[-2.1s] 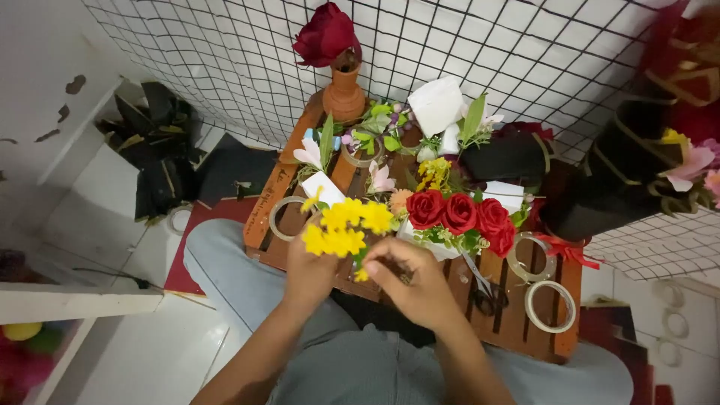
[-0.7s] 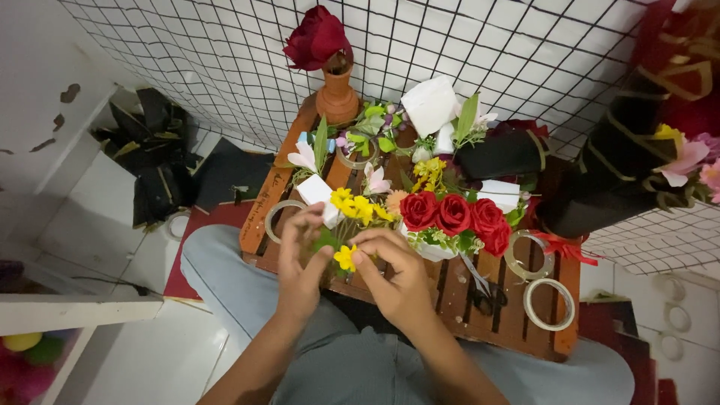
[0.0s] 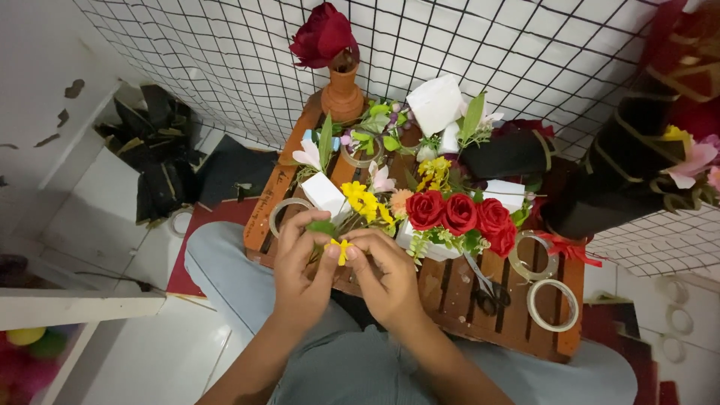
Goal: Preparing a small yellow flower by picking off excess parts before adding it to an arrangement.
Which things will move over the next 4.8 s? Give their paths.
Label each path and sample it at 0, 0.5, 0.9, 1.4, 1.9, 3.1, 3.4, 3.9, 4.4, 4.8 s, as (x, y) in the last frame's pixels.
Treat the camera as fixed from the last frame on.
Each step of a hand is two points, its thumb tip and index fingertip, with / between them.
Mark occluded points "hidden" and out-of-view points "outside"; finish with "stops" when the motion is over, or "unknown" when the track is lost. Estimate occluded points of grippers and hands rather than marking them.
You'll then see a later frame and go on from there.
yellow artificial flower sprig: (352, 225) (352, 224) (352, 220) (350, 220) (349, 222) (333, 236) (334, 242) (336, 260) (332, 253) (334, 259)
left hand: (335, 241)/(335, 254) (332, 243)/(339, 258) (344, 252)/(341, 254) (336, 250)/(339, 256) (316, 236)/(324, 232) (324, 246)/(333, 236) (333, 245)/(342, 242) (329, 259)/(346, 237) (349, 257)/(335, 213) (355, 258)/(348, 251)
right hand: (353, 242)/(343, 261) (355, 246)/(351, 256) (351, 255)/(345, 255) (346, 261)/(348, 261) (344, 268)/(346, 265) (361, 257)/(357, 268) (383, 249)/(377, 253) (367, 249)/(362, 249) (365, 251)/(359, 249) (360, 255)/(355, 251)

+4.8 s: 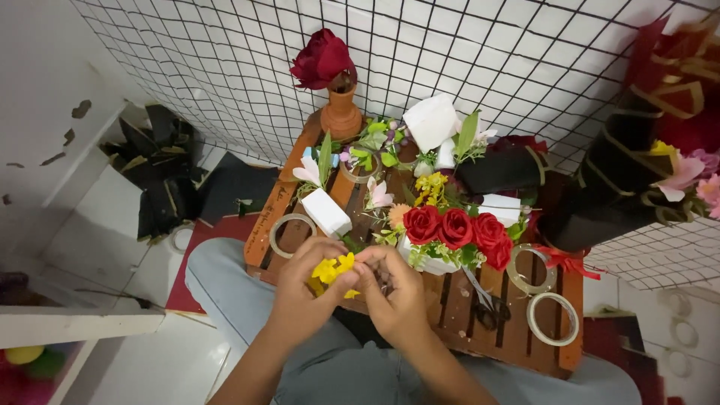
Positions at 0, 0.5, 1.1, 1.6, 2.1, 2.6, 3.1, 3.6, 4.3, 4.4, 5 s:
yellow artificial flower sprig: (334, 272) (340, 269) (341, 270) (340, 270) (330, 257) (330, 266) (338, 272) (339, 272) (336, 274) (336, 274) (336, 267)
left hand: (355, 271)/(347, 264) (345, 263)/(347, 266) (345, 266)/(349, 266) (344, 262)/(346, 266) (327, 249)/(334, 249) (326, 251)/(331, 257) (343, 271)/(341, 257) (334, 267)/(339, 267) (331, 272)/(336, 267) (330, 272)/(335, 267) (334, 267)/(338, 265)
right hand: (359, 267)/(355, 264) (350, 270)/(348, 261) (363, 261)/(354, 270) (361, 263)/(351, 256) (336, 277)/(342, 264) (345, 272)/(341, 272) (356, 268)/(352, 266) (349, 274)/(347, 258) (352, 269)/(352, 260) (351, 270)/(353, 260) (350, 270)/(350, 265)

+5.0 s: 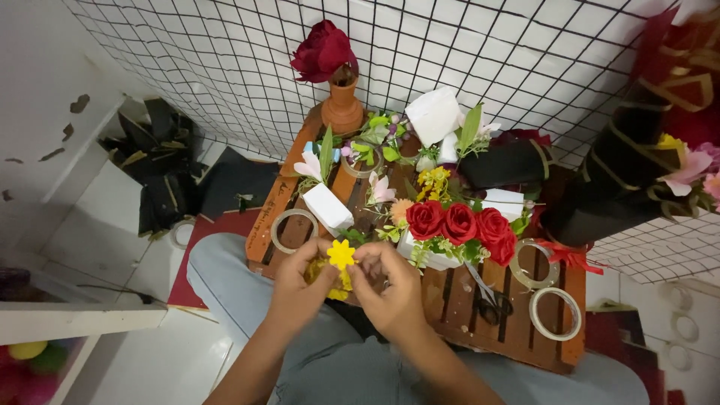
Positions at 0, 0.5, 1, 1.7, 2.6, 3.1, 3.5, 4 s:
yellow artificial flower sprig: (339, 263) (336, 269) (338, 265) (337, 269) (345, 264) (349, 259) (352, 250) (350, 249)
right hand: (352, 267)/(353, 261) (352, 266)/(354, 270) (355, 263)/(354, 273) (357, 260)/(354, 266) (378, 247)/(365, 250) (376, 254)/(377, 227) (355, 259)/(371, 230) (346, 270)/(367, 245)

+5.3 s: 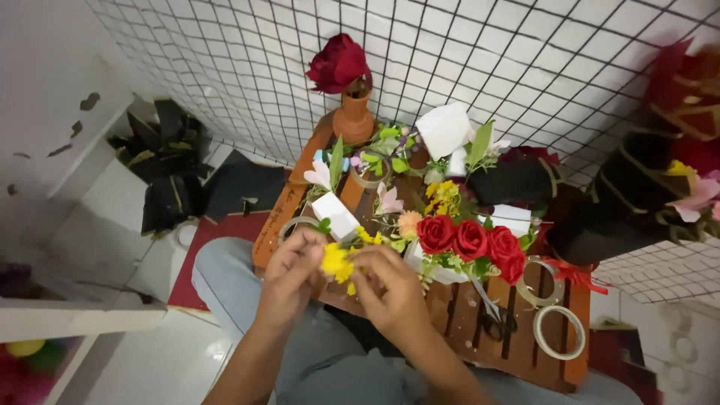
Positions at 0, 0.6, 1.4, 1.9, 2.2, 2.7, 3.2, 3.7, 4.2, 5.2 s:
yellow artificial flower sprig: (343, 259) (354, 264) (366, 280) (360, 271) (360, 272) (359, 276) (352, 270) (347, 273) (348, 272) (351, 280)
left hand: (320, 248)/(327, 256) (342, 261)/(347, 263) (356, 279)/(361, 284) (350, 262)/(356, 270) (349, 263)/(354, 270) (361, 279)/(355, 273) (337, 267)/(338, 267) (328, 266)/(330, 266) (333, 268)/(332, 268) (341, 284)/(353, 287)
right hand: (353, 271)/(350, 269) (362, 263)/(358, 267) (371, 262)/(363, 277) (363, 275)/(369, 241) (373, 277)/(370, 252) (373, 267)/(364, 278) (364, 284)/(352, 264) (338, 294)/(344, 266) (352, 282)/(350, 276) (365, 278)/(350, 275)

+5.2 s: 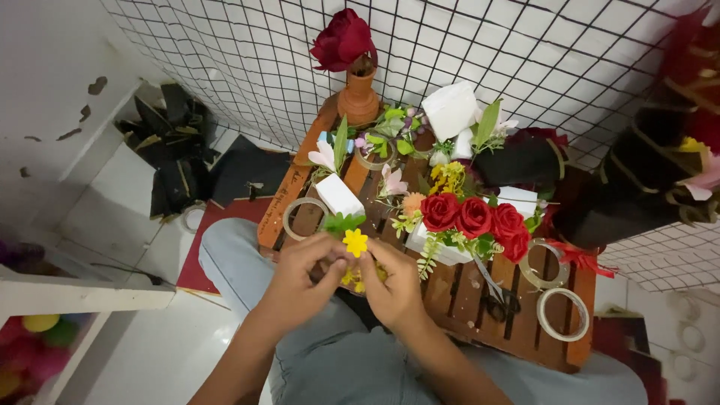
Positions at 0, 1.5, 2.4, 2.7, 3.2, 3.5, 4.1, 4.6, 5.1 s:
left hand: (344, 257)/(356, 260) (340, 248)/(341, 257) (343, 246)/(343, 255) (349, 249)/(346, 258) (349, 257)/(350, 255) (346, 251)/(349, 253) (347, 245)/(351, 257) (344, 242)/(349, 252) (349, 246)/(351, 257)
right hand: (368, 254)/(353, 250) (351, 257)/(352, 256) (354, 257)/(353, 262) (360, 249)/(360, 271) (362, 250)/(365, 271) (348, 259)/(359, 266) (361, 255)/(354, 268) stops

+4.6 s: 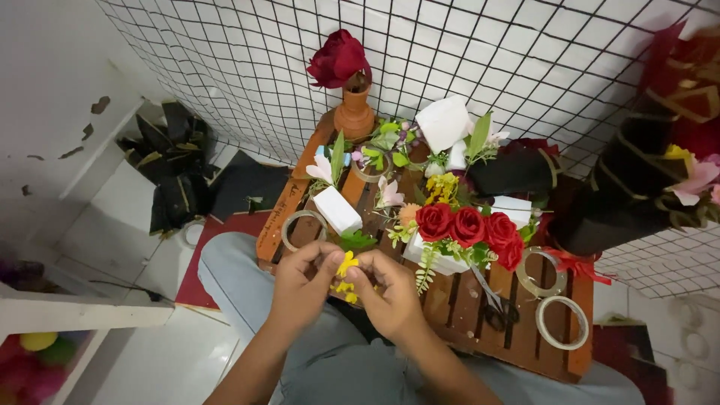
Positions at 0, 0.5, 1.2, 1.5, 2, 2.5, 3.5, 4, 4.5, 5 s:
yellow artificial flower sprig: (348, 272) (347, 278) (347, 279) (348, 280) (348, 273) (349, 277) (346, 271) (339, 276) (348, 298) (341, 267)
left hand: (340, 253)/(345, 263) (345, 257)/(348, 268) (339, 258)/(345, 264) (344, 259)/(348, 265) (345, 262)/(346, 263) (343, 261)/(347, 270) (332, 250)/(340, 255) (319, 249)/(326, 254) (312, 275)/(345, 264) (329, 270)/(337, 248)
right hand: (351, 270)/(350, 277) (353, 269)/(354, 277) (356, 266)/(355, 280) (345, 273)/(347, 278) (358, 265)/(356, 278) (358, 264)/(361, 280) (365, 263)/(355, 272) (342, 279)/(343, 269) (354, 275)/(345, 277) (379, 252)/(359, 249)

